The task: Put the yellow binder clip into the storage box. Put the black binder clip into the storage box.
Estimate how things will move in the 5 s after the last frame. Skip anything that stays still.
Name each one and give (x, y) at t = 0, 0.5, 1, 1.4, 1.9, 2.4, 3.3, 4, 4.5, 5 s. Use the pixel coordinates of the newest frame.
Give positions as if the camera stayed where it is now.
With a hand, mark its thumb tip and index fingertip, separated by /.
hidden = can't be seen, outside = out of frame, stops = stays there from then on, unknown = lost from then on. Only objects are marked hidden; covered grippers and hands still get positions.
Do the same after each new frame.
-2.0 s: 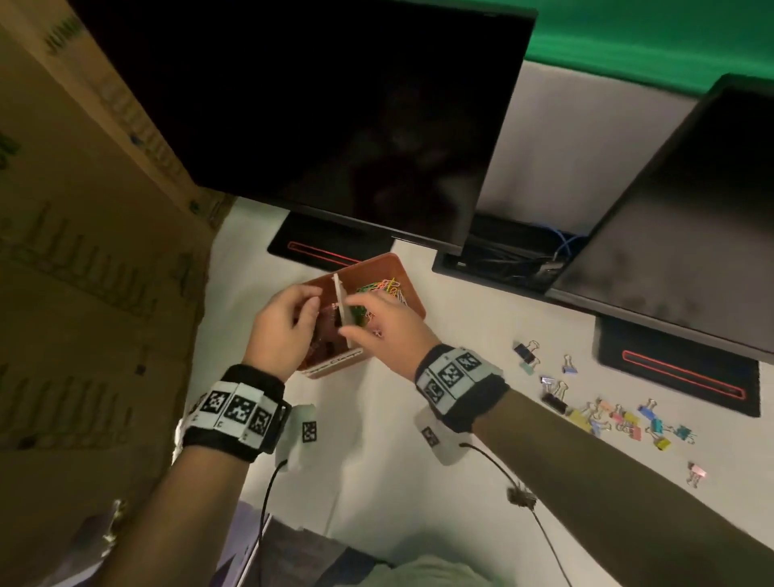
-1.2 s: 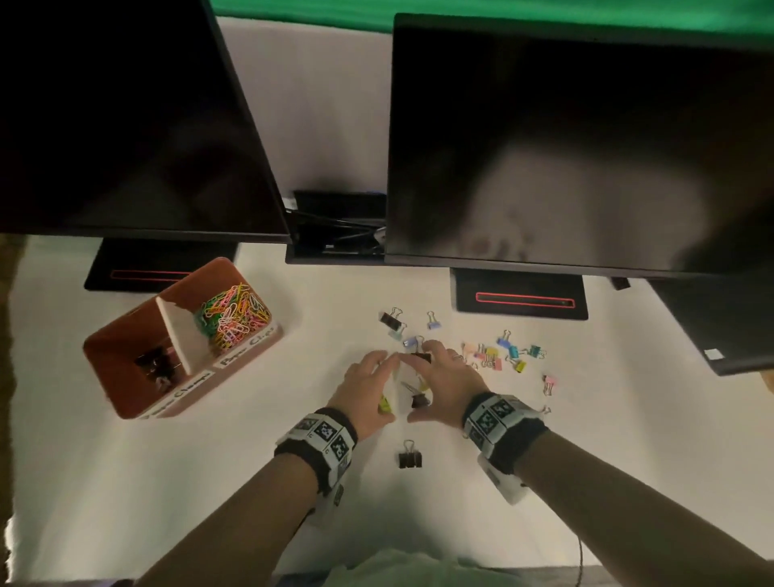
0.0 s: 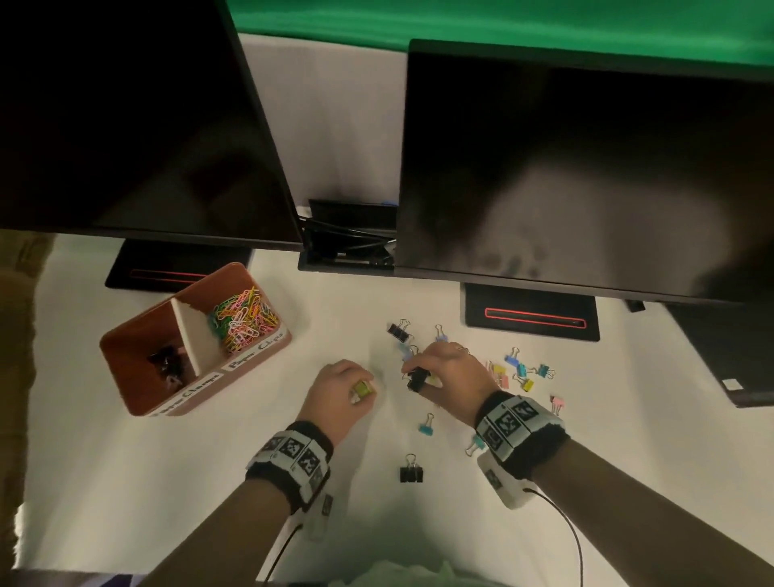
black binder clip: (417, 379) (104, 367) hidden hidden hidden hidden hidden hidden hidden hidden
yellow binder clip: (360, 390) (90, 369) hidden hidden hidden hidden hidden hidden hidden hidden
black binder clip: (398, 332) (398, 332) (399, 340) (399, 347) (400, 355) (374, 373) (141, 363) hidden hidden hidden
black binder clip: (411, 472) (411, 472) (411, 472) (411, 472) (411, 472) (411, 472) (411, 472) (411, 472) (399, 445) (417, 432)
light blue binder clip: (409, 352) (409, 352) (409, 352) (409, 352) (409, 352) (418, 369) hidden hidden hidden hidden
left hand: (373, 397)/(374, 381) (122, 345)/(133, 350) (269, 346)/(276, 327) (408, 365)/(421, 327) (410, 360)/(412, 355) (388, 377)/(391, 373) (116, 345)/(127, 331) (413, 450)/(414, 419) (411, 452)/(411, 444) (435, 441)/(443, 408)
right hand: (415, 385)/(405, 369) (152, 378)/(138, 348) (344, 366)/(341, 346) (436, 387)/(425, 331) (433, 366)/(425, 350) (434, 380)/(422, 362) (153, 374)/(135, 345) (447, 418)/(434, 398) (451, 411)/(444, 404) (487, 446)/(467, 423)

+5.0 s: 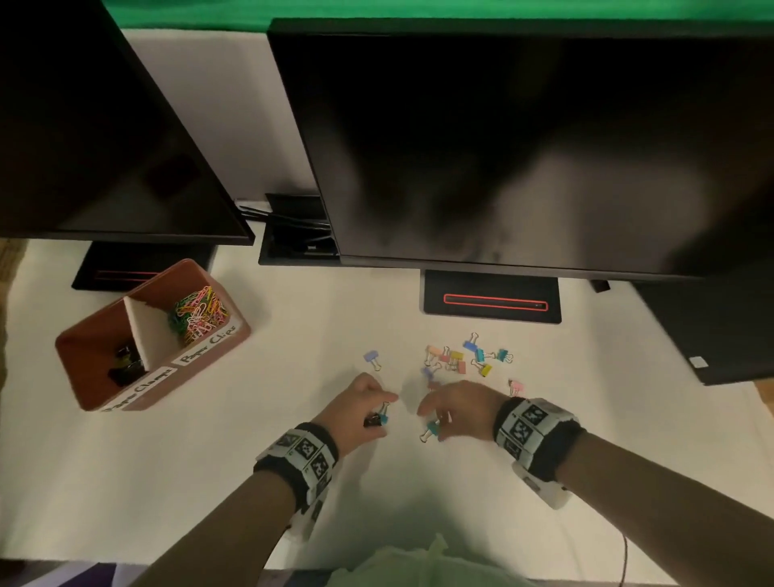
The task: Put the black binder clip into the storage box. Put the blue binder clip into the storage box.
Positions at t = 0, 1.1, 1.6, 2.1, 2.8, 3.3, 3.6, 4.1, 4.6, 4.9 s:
black binder clip: (371, 420) hidden (333, 378) (310, 389) (233, 407) hidden hidden hidden hidden hidden
lavender-blue binder clip: (373, 358) (364, 363) (341, 378) hidden hidden hidden hidden hidden hidden hidden
teal binder clip: (382, 418) (384, 386) (388, 391) hidden hidden hidden hidden hidden hidden hidden
yellow binder clip: (370, 389) (370, 389) (370, 389) (367, 433) hidden hidden hidden hidden hidden hidden
blue binder clip: (470, 344) (470, 344) (470, 344) (470, 344) (470, 344) (470, 344) (470, 344) (470, 344) (457, 363) (448, 375)
left hand: (386, 428)/(396, 395) (364, 364)/(371, 360) (340, 379)/(340, 375) (323, 389)/(323, 389) (247, 409)/(252, 402) (10, 314)/(57, 316) (139, 319)/(173, 323) (422, 409)/(420, 336) (430, 384)/(436, 359) (413, 370)/(415, 363)
right hand: (436, 431)/(419, 410) (400, 387)/(385, 370) (387, 395)/(382, 389) (387, 435)/(370, 421) (312, 427)/(310, 420) (106, 371)/(105, 341) (252, 381)/(251, 368) (467, 394)/(490, 341) (441, 379)/(438, 343) (435, 377)/(432, 370)

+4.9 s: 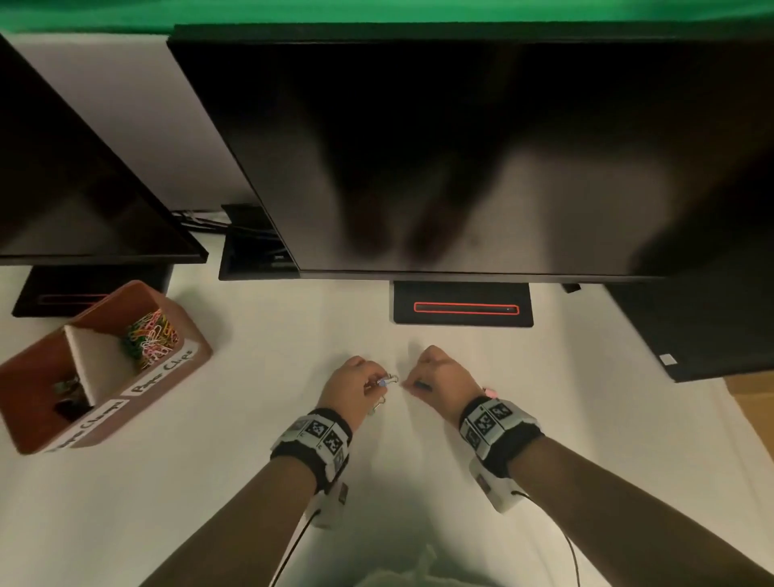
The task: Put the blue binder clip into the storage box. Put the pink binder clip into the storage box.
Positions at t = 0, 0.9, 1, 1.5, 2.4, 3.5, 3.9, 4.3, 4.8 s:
blue binder clip: (422, 386) (407, 390) (395, 389) hidden hidden hidden hidden hidden hidden
pink binder clip: hidden (327, 406) (327, 406) (327, 406) (327, 406) (327, 406) (327, 406) (327, 406) (408, 393)
left hand: (385, 384)/(387, 376) (354, 396)/(350, 384) (344, 388)/(345, 380) (82, 375)/(74, 365) (315, 386)/(316, 357) (370, 402)/(379, 378) (372, 406)/(375, 397) (371, 396)/(380, 387) (394, 400)/(407, 383)
right hand: (407, 390)/(405, 383) (399, 395)/(400, 388) (391, 395)/(390, 388) (123, 385)/(121, 382) (398, 406)/(405, 367) (482, 405)/(477, 392) (471, 413)/(472, 400) (450, 399)/(449, 390) (444, 411)/(434, 386)

